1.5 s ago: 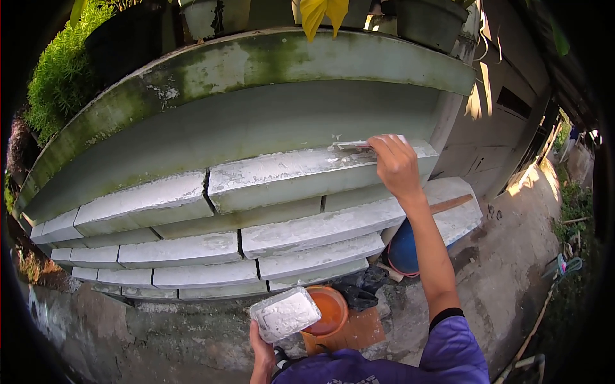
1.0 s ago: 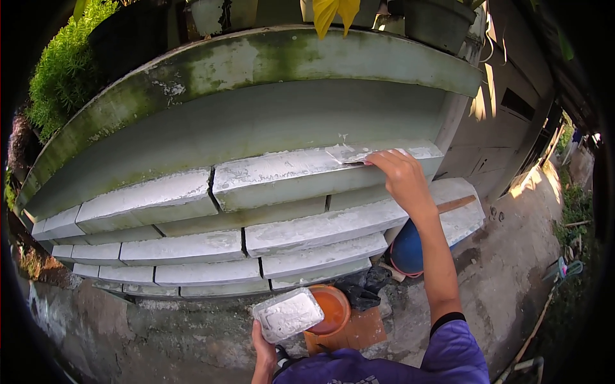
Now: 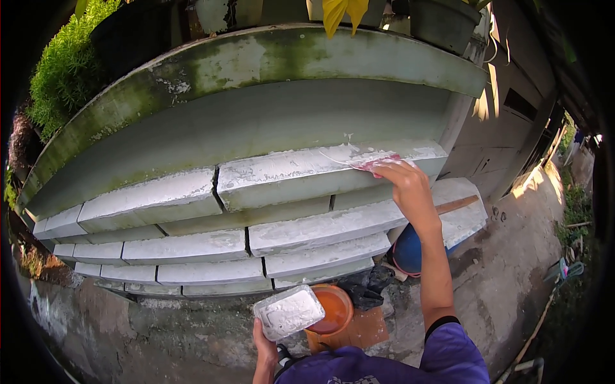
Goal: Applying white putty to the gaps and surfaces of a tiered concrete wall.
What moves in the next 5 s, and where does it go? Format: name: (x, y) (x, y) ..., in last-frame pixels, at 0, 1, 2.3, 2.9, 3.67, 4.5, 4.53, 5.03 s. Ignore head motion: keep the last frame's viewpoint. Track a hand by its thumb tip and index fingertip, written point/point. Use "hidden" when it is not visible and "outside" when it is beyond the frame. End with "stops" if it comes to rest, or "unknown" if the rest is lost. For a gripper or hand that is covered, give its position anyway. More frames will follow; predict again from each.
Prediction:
red putty scraper: (377, 162) (363, 136) (356, 161) (353, 174) (384, 154) (334, 150) (336, 153) (313, 163)
right hand: (393, 178)/(376, 168) (377, 140)/(365, 134) (368, 179)/(353, 168) (367, 186)/(354, 175) (399, 171)/(385, 159) (359, 167)/(344, 154) (356, 170)/(340, 158) (322, 181)/(308, 173)

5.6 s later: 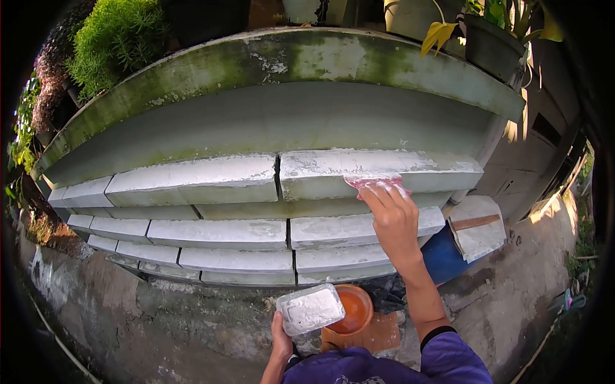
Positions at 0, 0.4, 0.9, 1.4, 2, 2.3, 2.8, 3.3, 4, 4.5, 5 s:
red putty scraper: (373, 183) (364, 178) (352, 183) (327, 167) (334, 160) (367, 161) (380, 156) (374, 159) (371, 172) (367, 173) (386, 137)
plastic tub of white putty: (310, 308) (307, 309) (301, 309) (298, 308) (299, 310) (301, 310) stops
left hand: (276, 313)/(287, 306) (273, 314)/(285, 307) (268, 313)/(279, 306) (264, 315)/(275, 307) (264, 314)/(279, 306) (265, 315)/(279, 306) (272, 313)/(284, 306) (273, 313)/(285, 307) (268, 317)/(282, 308) stops
right hand: (371, 198)/(365, 187) (367, 196)/(355, 184) (350, 199)/(341, 185) (324, 189)/(314, 176) (322, 181)/(320, 171) (369, 182)/(360, 169) (385, 176)/(373, 162) (374, 178)/(364, 166) (376, 193)/(365, 180) (371, 195)/(358, 182) (412, 147)/(411, 132)

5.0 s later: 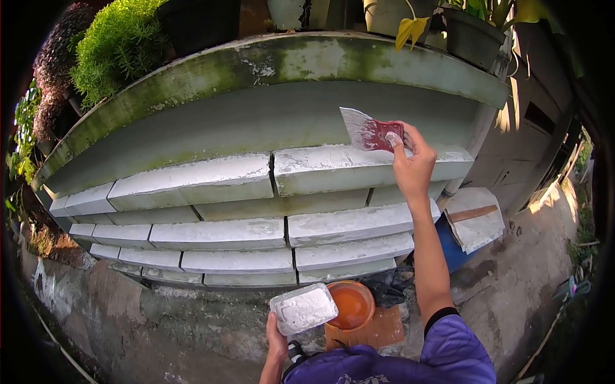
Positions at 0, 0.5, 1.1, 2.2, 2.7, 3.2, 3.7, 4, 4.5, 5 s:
red putty scraper: (370, 132) (366, 153) (371, 164) (384, 161) (368, 141) (353, 161) (351, 150) (345, 160) (361, 159) (373, 159)
right hand: (395, 140)/(394, 125) (380, 146)/(378, 142) (383, 159)/(384, 152) (396, 154)/(395, 149) (385, 148)/(381, 139) (354, 179)/(350, 170) (354, 171)/(346, 159) (344, 181)/(339, 171) (366, 181)/(358, 168) (397, 177)/(391, 164)

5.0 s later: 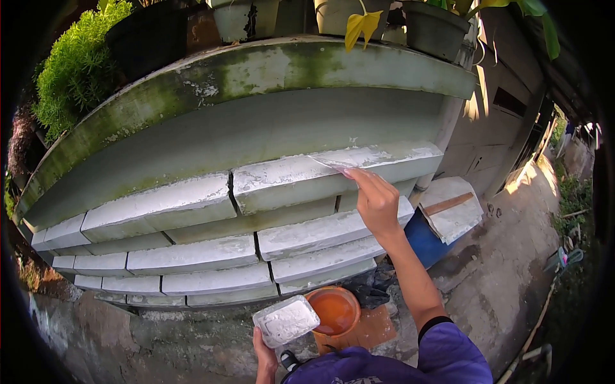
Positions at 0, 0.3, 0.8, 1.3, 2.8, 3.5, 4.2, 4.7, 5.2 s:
red putty scraper: (334, 167) (399, 153) (409, 161) (414, 137) (389, 164) (271, 189) (286, 169) (293, 154) (265, 170)
plastic tub of white putty: (286, 321) (297, 318) (315, 312) (332, 306) hidden (296, 333) (302, 327) (300, 325) (291, 328)
right hand: (362, 182)/(354, 170) (414, 150)/(411, 146) (421, 154)/(425, 159) (430, 145)/(428, 137) (399, 181)/(387, 167) (260, 210)/(254, 200) (284, 188)/(275, 175) (294, 169)/(281, 161) (270, 192)/(251, 183)

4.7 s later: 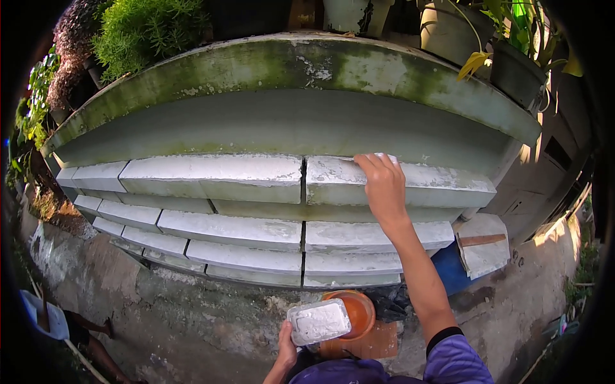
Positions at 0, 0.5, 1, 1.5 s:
red putty scraper: (371, 157) (343, 166) (337, 192) (339, 176)
right hand: (368, 171)/(358, 160) (342, 188)/(327, 175) (328, 213)/(321, 200) (330, 203)/(325, 190)

